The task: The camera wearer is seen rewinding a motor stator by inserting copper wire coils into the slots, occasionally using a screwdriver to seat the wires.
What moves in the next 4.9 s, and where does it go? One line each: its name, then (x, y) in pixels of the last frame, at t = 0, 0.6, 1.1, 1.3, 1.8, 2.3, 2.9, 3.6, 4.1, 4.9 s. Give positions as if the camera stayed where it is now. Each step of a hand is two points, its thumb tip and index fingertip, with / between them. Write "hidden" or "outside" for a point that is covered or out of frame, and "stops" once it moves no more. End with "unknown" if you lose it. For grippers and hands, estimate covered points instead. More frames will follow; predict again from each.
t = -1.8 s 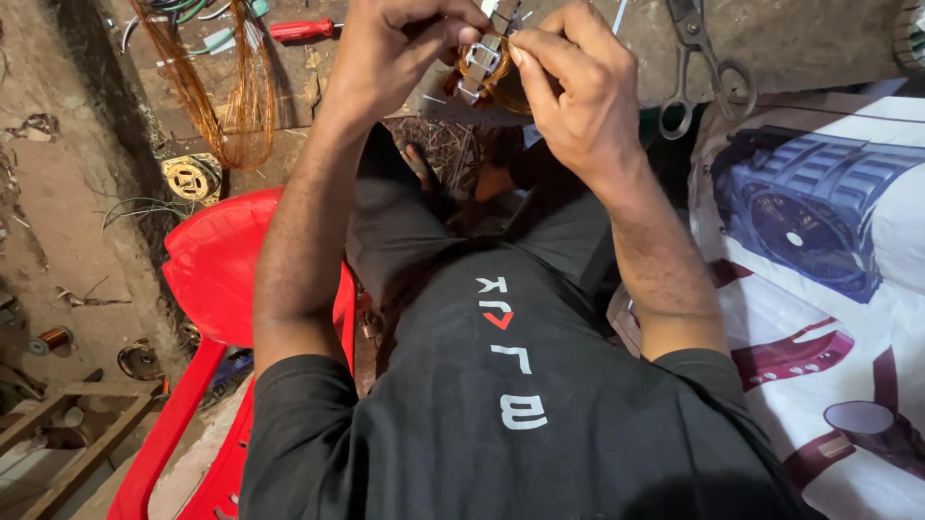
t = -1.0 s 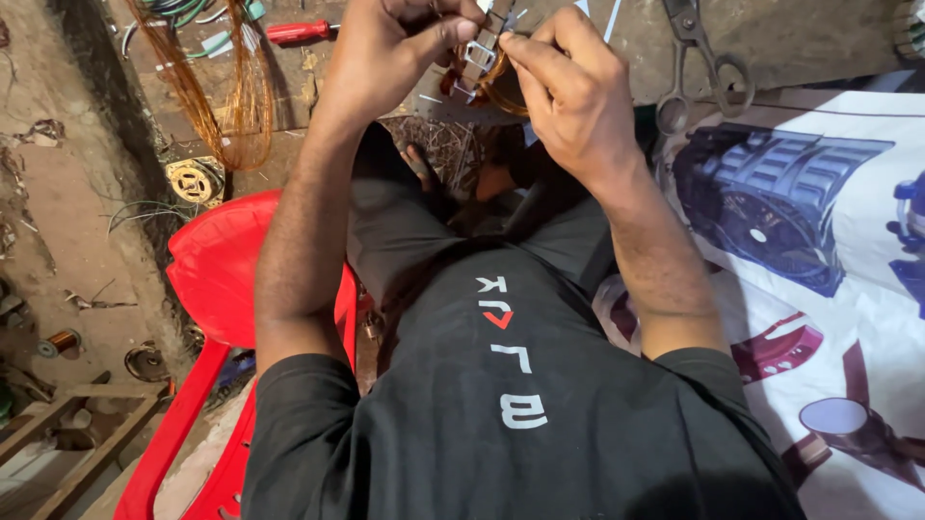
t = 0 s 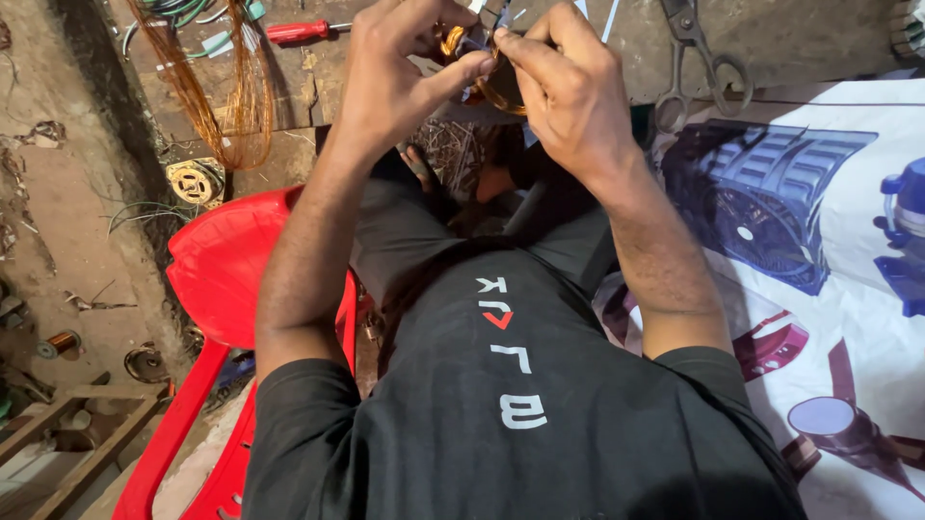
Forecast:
metal motor stator: (470, 49) (465, 47) (472, 49) (477, 51) (476, 52) (478, 52) (482, 38) (466, 38) (467, 29) (465, 41)
small copper wire coil: (502, 79) (512, 75) (509, 74) (499, 81) (491, 75) (489, 80) (502, 73) (516, 65) (514, 79) (518, 59)
left hand: (490, 63)/(463, 18) (486, 55)/(460, 18) (454, 33)/(459, 15) (452, 33)/(460, 9) (452, 35)/(460, 11) (457, 41)/(466, 15) (474, 58)/(456, 18) (479, 52)/(461, 4) (488, 36)/(461, 24) (487, 34)/(455, 30)
right hand: (518, 53)/(501, 32) (535, 65)/(526, 41) (529, 61)/(520, 47) (512, 82)/(497, 70) (494, 95)/(494, 77) (495, 92)/(492, 79) (497, 102)/(491, 83) (559, 81)/(550, 77) (556, 94)/(539, 97) (559, 102)/(539, 40)

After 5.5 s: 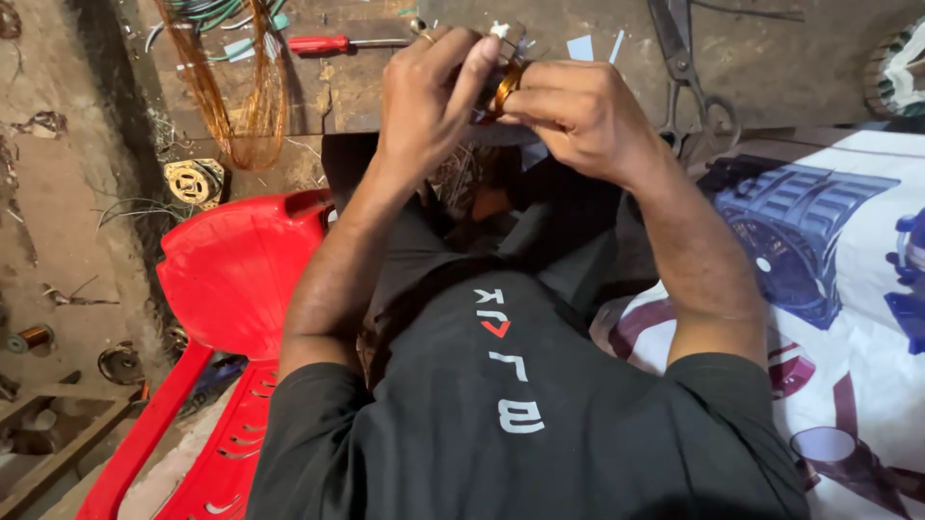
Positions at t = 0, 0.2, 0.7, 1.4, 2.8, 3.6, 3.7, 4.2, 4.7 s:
metal motor stator: (488, 72) (491, 69) (507, 62) (510, 69) (506, 79) stops
small copper wire coil: (510, 87) (514, 74) (508, 67) (513, 68) (501, 74) (499, 66) (503, 66) (494, 76) (497, 74)
left hand: (498, 54)/(479, 51) (491, 53)/(481, 12) (506, 117)/(503, 83) (499, 94)/(500, 74) (487, 92)/(488, 75) (488, 81)/(483, 59) (489, 82)/(479, 53) (485, 98)/(474, 66) (483, 97)/(471, 68)
right hand: (509, 122)/(510, 109) (504, 109)/(509, 98) (512, 114)/(507, 104) (522, 101)/(516, 88) (521, 105)/(521, 94) (526, 99)/(528, 85) (529, 102)/(531, 88) (532, 100)/(520, 95) (510, 117)/(521, 99)

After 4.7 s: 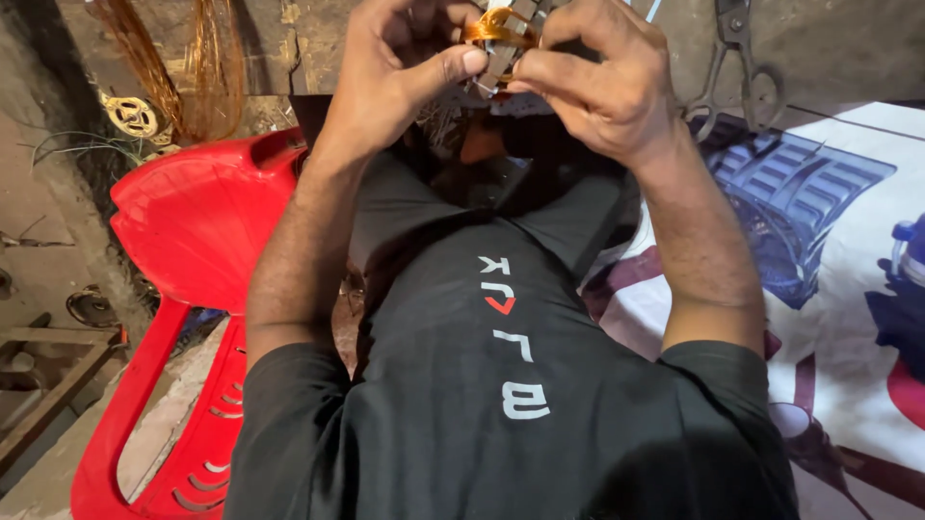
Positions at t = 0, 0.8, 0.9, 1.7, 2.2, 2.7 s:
metal motor stator: (506, 42) (597, 33) (599, 33) (579, 7) (579, 9) (573, 13)
small copper wire coil: (497, 30) (593, 25) (596, 26) (568, 8) (575, 1) outside
left hand: (480, 57)/(466, 20) (573, 55)/outside (580, 49)/outside (545, 36)/outside (552, 30)/outside (549, 31)/outside
right hand: (511, 85)/(526, 65) (597, 77)/(613, 56) (598, 71)/(617, 55) (566, 64)/(593, 35) (572, 79)/(592, 43) (570, 57)/(593, 30)

